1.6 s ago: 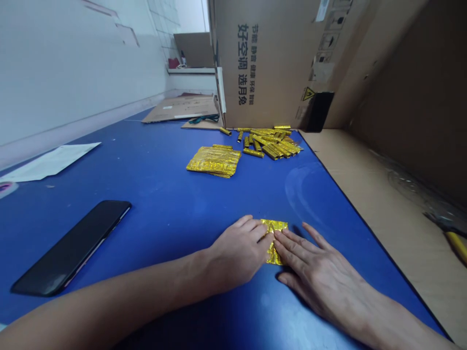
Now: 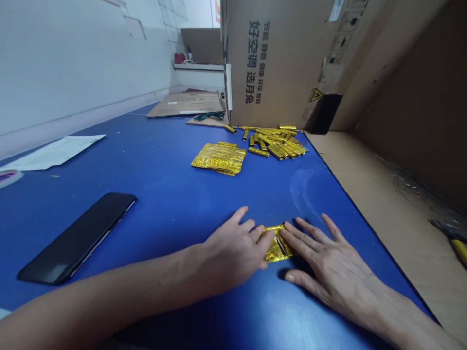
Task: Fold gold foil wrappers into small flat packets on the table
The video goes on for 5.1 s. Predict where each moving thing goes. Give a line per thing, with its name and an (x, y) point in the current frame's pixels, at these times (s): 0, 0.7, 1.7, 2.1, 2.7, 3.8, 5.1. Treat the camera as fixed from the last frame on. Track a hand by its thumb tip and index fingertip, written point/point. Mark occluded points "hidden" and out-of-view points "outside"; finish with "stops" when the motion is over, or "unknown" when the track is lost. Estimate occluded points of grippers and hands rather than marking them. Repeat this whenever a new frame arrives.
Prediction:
gold foil wrapper: (277, 244) (277, 243) (289, 260) (282, 246) (283, 242) (283, 249) (280, 259)
left hand: (266, 260)/(270, 236) (269, 266)/(269, 246) (275, 266)/(276, 261) (277, 260)/(273, 257) (279, 259)/(271, 253) (270, 237)/(276, 242) (273, 253)/(282, 248)
right hand: (289, 273)/(280, 233) (297, 269)/(284, 248) (299, 254)/(282, 241) (296, 271)/(280, 253) (300, 264)/(289, 264) (302, 249)/(297, 255) (298, 248)/(294, 255)

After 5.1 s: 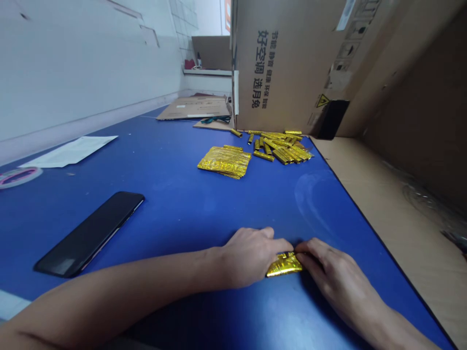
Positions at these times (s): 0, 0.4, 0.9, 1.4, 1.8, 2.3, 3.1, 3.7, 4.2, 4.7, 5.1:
gold foil wrapper: (284, 264) (286, 268) (286, 267) (285, 269) (287, 268) (289, 270) (299, 263) (292, 259) (287, 259) (286, 256) (284, 260)
left hand: (276, 257)/(286, 253) (274, 262)/(286, 261) (271, 263)/(290, 258) (278, 262)/(277, 254) (293, 280)/(278, 264) (290, 284)/(275, 265) (291, 268)/(291, 263) (286, 260)/(288, 259) (284, 255)/(285, 257) (284, 256)/(289, 261) (281, 260)/(286, 263)
right hand: (303, 254)/(298, 261) (305, 254)/(303, 262) (302, 249)/(305, 257) (303, 251)/(306, 260) (304, 251)/(306, 261) (302, 255)/(306, 259) (332, 269)/(322, 262) (324, 270)/(302, 258) (315, 269)/(293, 264) (308, 271)/(291, 259) (299, 267)/(288, 264)

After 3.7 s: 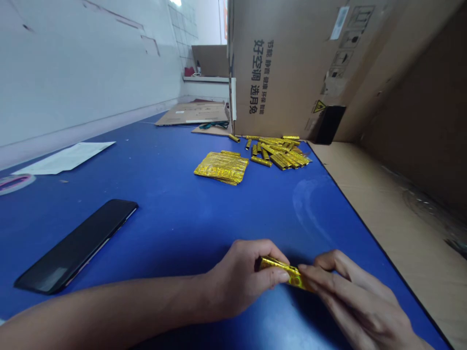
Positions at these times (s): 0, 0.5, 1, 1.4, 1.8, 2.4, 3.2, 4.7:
gold foil wrapper: (289, 274) (285, 274) (284, 270) (282, 275) (285, 275) (285, 275) (287, 255) (284, 252)
left hand: (283, 274)/(286, 273) (281, 268)/(282, 271) (281, 270)/(287, 276) (279, 274)/(283, 277) (284, 268)/(280, 256) (280, 261)/(275, 263) (282, 252)/(281, 258) (273, 259)/(271, 260)
right hand: (324, 287)/(300, 275) (314, 285)/(291, 280) (306, 288)/(289, 274) (297, 283)/(285, 279) (303, 286)/(297, 299) (303, 286)/(289, 287) (305, 264)/(291, 259) (297, 261)/(288, 261)

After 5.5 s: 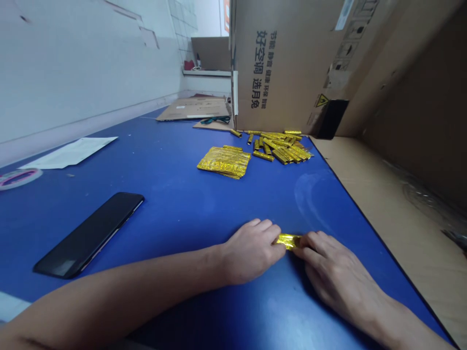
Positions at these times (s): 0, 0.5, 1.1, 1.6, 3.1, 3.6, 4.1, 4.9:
gold foil wrapper: (287, 241) (282, 236) (281, 236) (280, 234) (286, 234) (283, 233) (283, 232) (277, 236)
left hand: (279, 249)/(276, 252) (275, 246)/(276, 243) (285, 300)/(277, 239) (283, 298)/(276, 234) (279, 266)/(283, 238) (265, 294)/(271, 236) (286, 323)/(279, 249) (284, 317)/(279, 248)
right hand: (309, 257)/(294, 258) (298, 264)/(287, 242) (289, 286)/(288, 243) (292, 286)/(286, 240) (305, 280)/(293, 243) (303, 280)/(293, 242) (305, 252)/(293, 225) (291, 266)/(284, 227)

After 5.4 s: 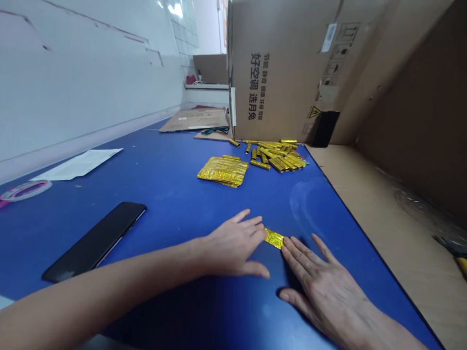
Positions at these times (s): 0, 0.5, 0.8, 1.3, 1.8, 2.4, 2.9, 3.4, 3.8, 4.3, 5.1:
left hand: (272, 282)/(273, 237) (278, 299)/(277, 238) (274, 329)/(274, 252) (283, 349)/(276, 260) (270, 316)/(268, 245) (313, 327)/(295, 241) (270, 317)/(267, 246) outside/(276, 262) (278, 342)/(274, 262) (298, 298)/(284, 234) (282, 346)/(278, 270)
right hand: (282, 292)/(278, 249) (285, 287)/(278, 249) (291, 265)/(282, 241) (275, 309)/(265, 248) (285, 276)/(281, 239) (280, 285)/(279, 244) (284, 268)/(280, 235) (273, 308)/(264, 246) (282, 270)/(274, 234) (281, 288)/(276, 243) (287, 262)/(280, 232)

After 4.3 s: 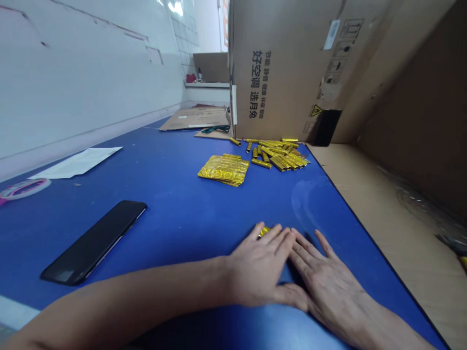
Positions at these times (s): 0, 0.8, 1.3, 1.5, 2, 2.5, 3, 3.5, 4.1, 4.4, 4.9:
gold foil wrapper: (268, 233) (275, 244) (274, 241) (273, 247) (279, 237) (274, 235) (274, 246) (270, 248) (272, 239) (277, 247) (282, 245)
left hand: (302, 297)/(287, 233) (287, 347)/(281, 269) outside/(281, 269) outside/(281, 267) (291, 290)/(281, 231) (270, 287)/(268, 232) (284, 348)/(269, 265) (273, 322)/(266, 259) (265, 279)/(266, 242) (270, 270)/(271, 253) (272, 268)/(274, 256)
right hand: (284, 287)/(278, 242) (290, 261)/(282, 231) (282, 286)/(271, 242) (286, 264)/(278, 231) (287, 281)/(280, 241) (287, 275)/(281, 239) (287, 274)/(280, 233) (287, 272)/(277, 237) (291, 266)/(281, 240) (298, 252)/(287, 243) (301, 239)/(295, 242)

